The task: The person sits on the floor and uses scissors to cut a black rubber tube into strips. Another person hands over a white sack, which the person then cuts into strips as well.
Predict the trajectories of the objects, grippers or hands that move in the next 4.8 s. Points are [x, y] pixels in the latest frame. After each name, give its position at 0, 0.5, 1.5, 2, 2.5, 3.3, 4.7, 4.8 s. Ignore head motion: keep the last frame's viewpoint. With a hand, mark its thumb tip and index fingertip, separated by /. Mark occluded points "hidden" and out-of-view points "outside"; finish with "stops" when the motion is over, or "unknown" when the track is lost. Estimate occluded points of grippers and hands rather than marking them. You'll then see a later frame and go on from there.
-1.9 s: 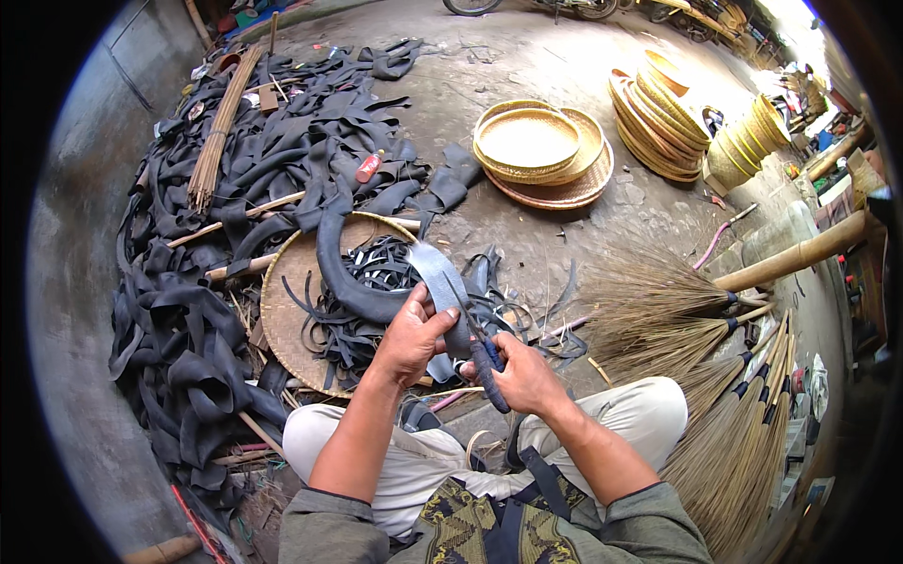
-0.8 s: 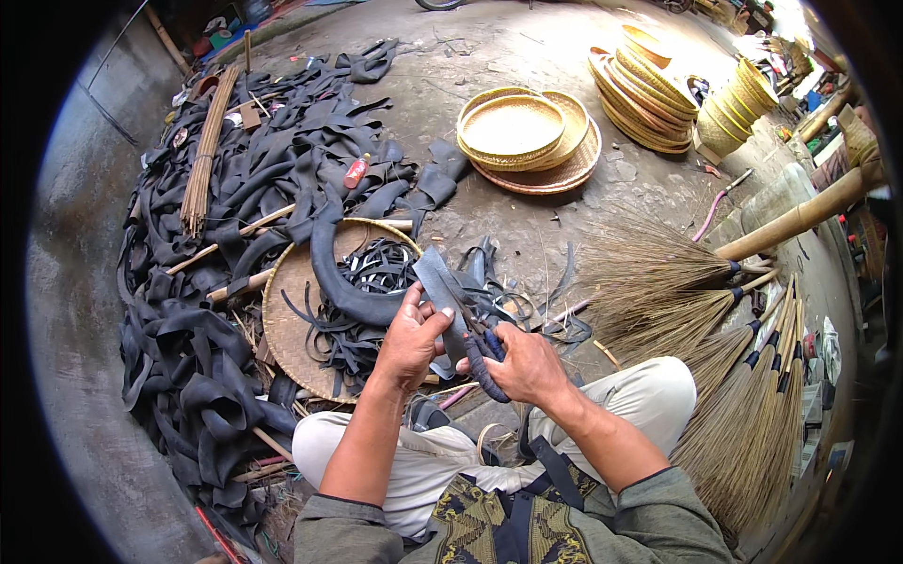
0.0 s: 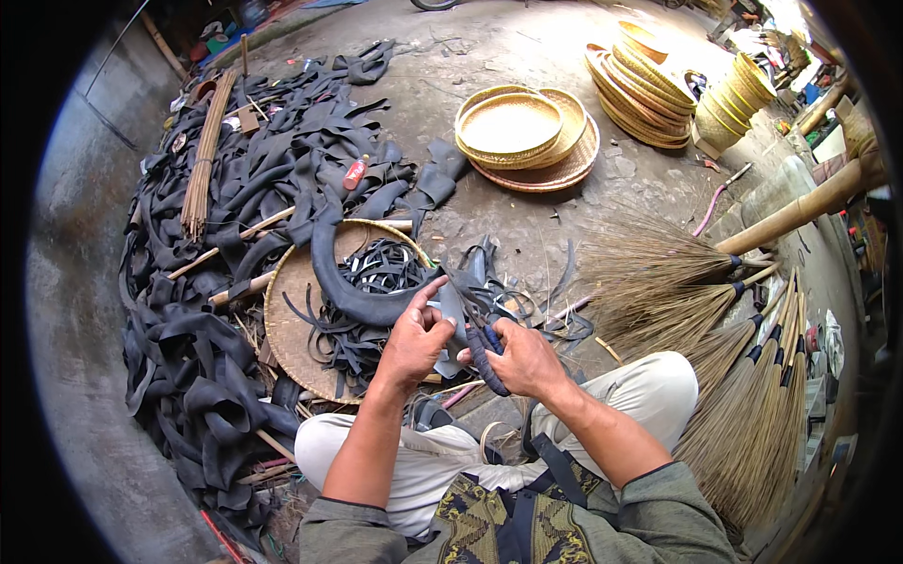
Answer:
large scissors with wrapped handles: [477, 338] [497, 331] [473, 347] [475, 346] [461, 346] [462, 345] [477, 341] [474, 342]
narrow gray-black rubber strip: [449, 307] [468, 297] [397, 273] [418, 272] [415, 282] [434, 285] [439, 285] [433, 280]
left hand: [455, 322]/[443, 283] [459, 306]/[447, 285] [405, 280]/[386, 258] [430, 295]/[402, 272] [426, 302]/[409, 269] [430, 299]/[423, 268] [436, 295]/[435, 269] [436, 293]/[433, 269]
right hand: [462, 358]/[496, 344] [480, 335]/[493, 313] [461, 371]/[470, 364] [465, 371]/[472, 365] [451, 362]/[467, 365] [448, 360]/[469, 359] [461, 359]/[479, 361] [466, 363]/[480, 360]

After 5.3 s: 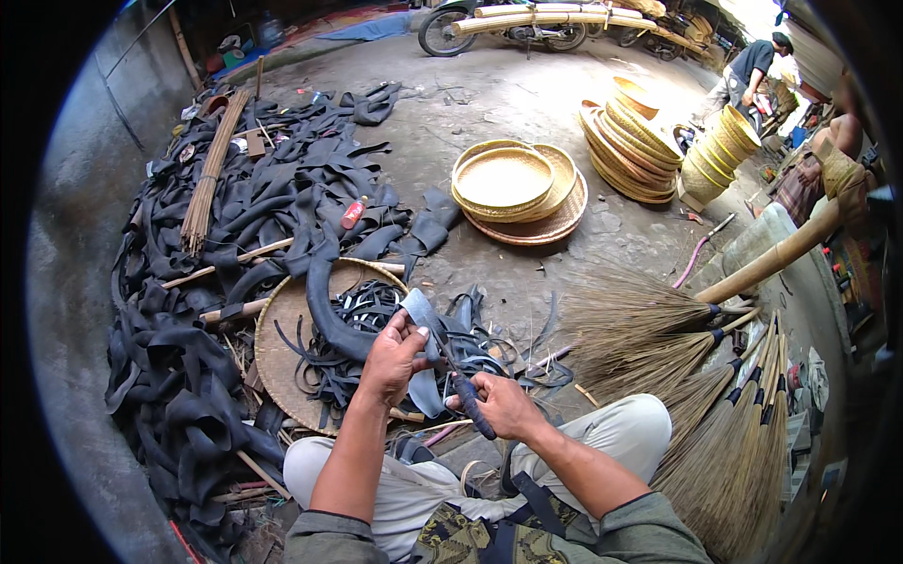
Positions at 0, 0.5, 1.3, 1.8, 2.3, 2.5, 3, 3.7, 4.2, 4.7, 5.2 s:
large scissors with wrapped handles: [460, 382] [460, 383] [464, 381] [462, 381] [459, 379] [454, 382] [458, 379] [478, 375] [439, 402] [534, 312] [461, 344]
narrow gray-black rubber strip: [422, 314] [425, 317] [438, 326] [434, 318] [438, 327] [424, 327] [438, 352] hidden hidden hidden hidden
wide gray-black rubber piece: [426, 393] [426, 393] [426, 393] [426, 393] [426, 393] [426, 393] [426, 393] [426, 393] [426, 393] [416, 347] [448, 383]
left hand: [430, 330]/[430, 317] [433, 335]/[433, 317] [436, 338]/[437, 318] [438, 342]/[442, 328] [437, 343]/[439, 325] [423, 331]/[424, 313] [442, 348]/[442, 323] [402, 345]/[398, 348] [414, 406]/[404, 409] [399, 333]/[408, 334] [414, 324]/[421, 302]
right hand: [446, 400]/[473, 403] [445, 398]/[473, 398] [448, 401]/[478, 394] [448, 399]/[480, 389] [447, 398]/[482, 385] [443, 403]/[479, 395] [445, 395]/[477, 386] [461, 382]/[481, 374] [443, 424]/[466, 408] [501, 330]/[517, 317] [453, 362]/[469, 330]

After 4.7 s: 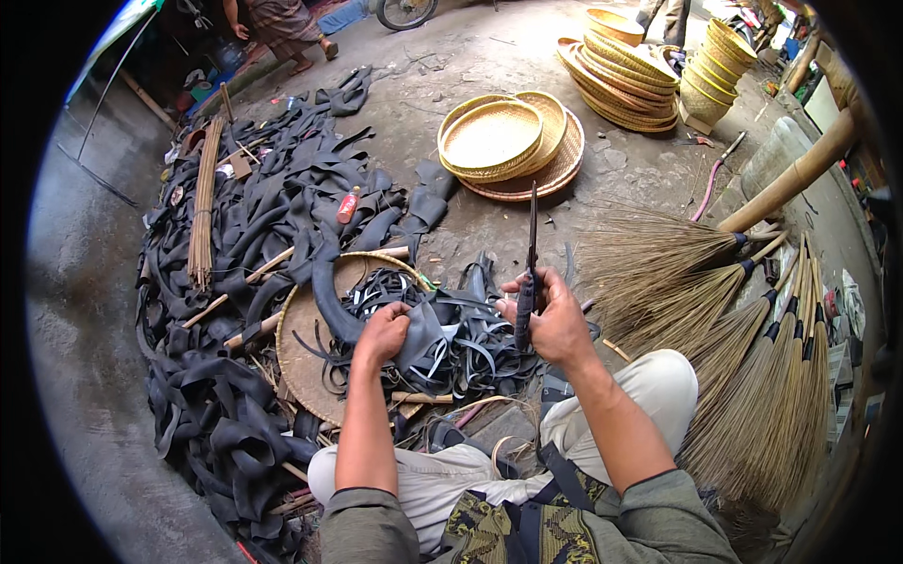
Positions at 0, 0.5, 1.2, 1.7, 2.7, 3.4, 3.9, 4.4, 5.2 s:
large scissors with wrapped handles: [531, 279] [456, 328] [536, 247] [466, 345] [472, 367] [473, 361] [470, 355] [470, 349] [473, 360]
wide gray-black rubber piece: [422, 334] [391, 512] [399, 349] [317, 336] [279, 336] [319, 332] [344, 329] [365, 333] [363, 340]
left hand: [405, 322]/[415, 320] [390, 323]/[395, 298] [440, 324]/[449, 307] [369, 306]/[370, 290] [381, 310]/[358, 290] [411, 323]/[396, 294] [424, 327]/[414, 302] [440, 336]/[434, 309] [415, 319]/[419, 306]
right hand: [496, 307]/[514, 288] [450, 349]/[463, 312] [510, 257]/[516, 261] [456, 372]/[471, 363] [465, 394]/[472, 388] [463, 388]/[473, 383] [463, 381]/[472, 375] [456, 370]/[468, 360] [460, 369]/[466, 365]

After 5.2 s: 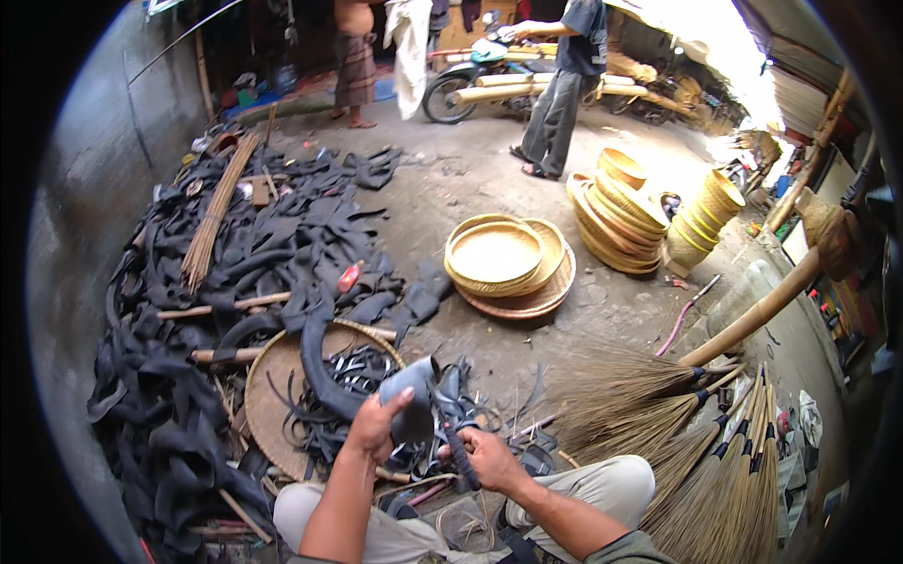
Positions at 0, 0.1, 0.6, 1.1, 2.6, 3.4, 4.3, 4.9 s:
wide gray-black rubber piece: [412, 396] [406, 392] [397, 396] [400, 403] [411, 379] [411, 389] [424, 412] [412, 418]
left hand: [416, 396]/[418, 387] [412, 393]/[412, 383] [415, 392]/[416, 385] [413, 396]/[412, 386] [419, 405]/[409, 386] [414, 397]/[406, 383] [425, 418]/[424, 408] [406, 404]/[402, 399]
right hand: [443, 447]/[446, 446] [443, 452]/[442, 453] [439, 456]/[449, 456] [438, 454]/[448, 459] [432, 449]/[452, 447] [434, 458]/[464, 451] [437, 449]/[470, 444] [431, 459]/[445, 434]

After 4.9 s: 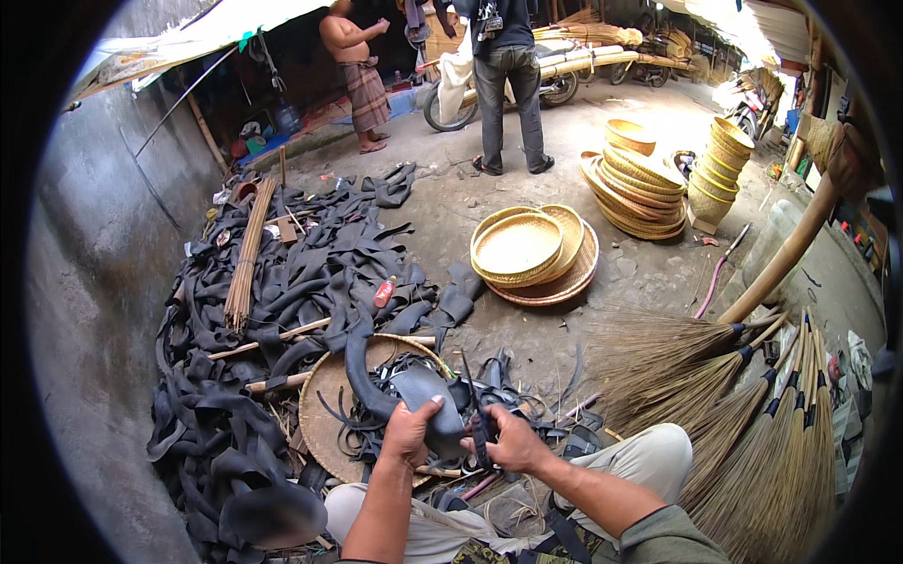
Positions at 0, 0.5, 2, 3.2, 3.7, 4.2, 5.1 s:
large scissors with wrapped handles: [478, 420] [522, 332] [574, 214] [584, 157] [612, 160] [596, 167] [555, 203]
wide gray-black rubber piece: [427, 402] [474, 415] [456, 403] [462, 426] [472, 444] stops
left hand: [437, 397]/[435, 393] [476, 413]/[482, 404] [455, 396]/[455, 389] [462, 430]/[448, 426] [438, 265]/[436, 275] [474, 159]/[477, 178] [489, 139]/[488, 167]
right hand: [465, 446]/[479, 421] [507, 349]/[515, 357] [575, 200]/[564, 226] [574, 151]/[571, 175] [615, 140]/[601, 176] [601, 147]/[587, 185] [562, 187]/[546, 227]

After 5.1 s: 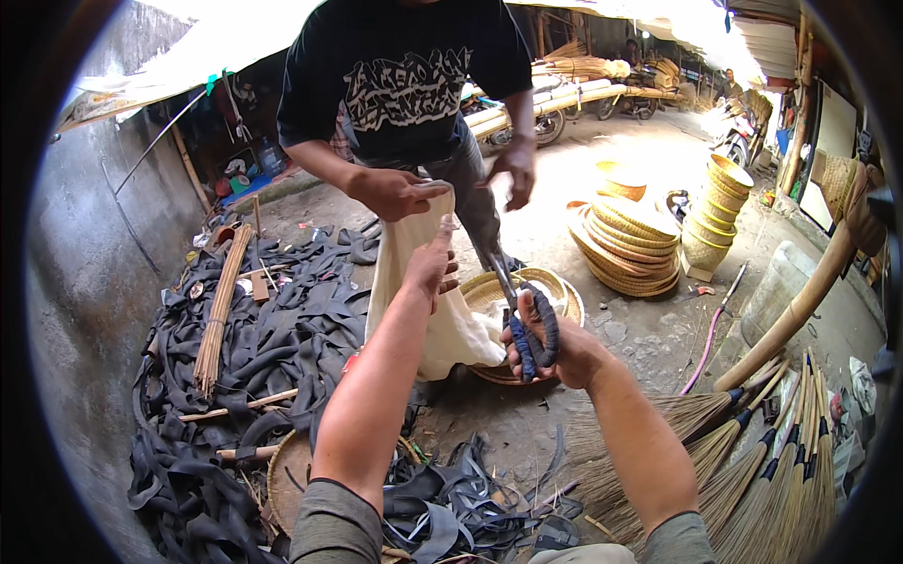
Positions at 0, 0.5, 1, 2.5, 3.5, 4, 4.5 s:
large scissors with wrapped handles: [519, 313] [529, 340] [528, 340] [463, 427] [461, 452] [498, 452] [492, 461]
white cloth sack: [430, 303] [480, 311] [489, 307] [434, 377] [416, 437] [426, 408] [440, 408]
left hand: [444, 219]/[448, 249] [458, 244]/[471, 273] [486, 292]/[485, 297] [444, 417]/[444, 411] [442, 526]/[447, 513] [444, 465]/[464, 462] [473, 439]/[478, 446]
right hand: [527, 297]/[509, 339] [535, 324]/[516, 366] [527, 329]/[522, 371] [459, 405]/[464, 441] [448, 438]/[456, 465] [488, 442]/[493, 465] [487, 449]/[490, 478]

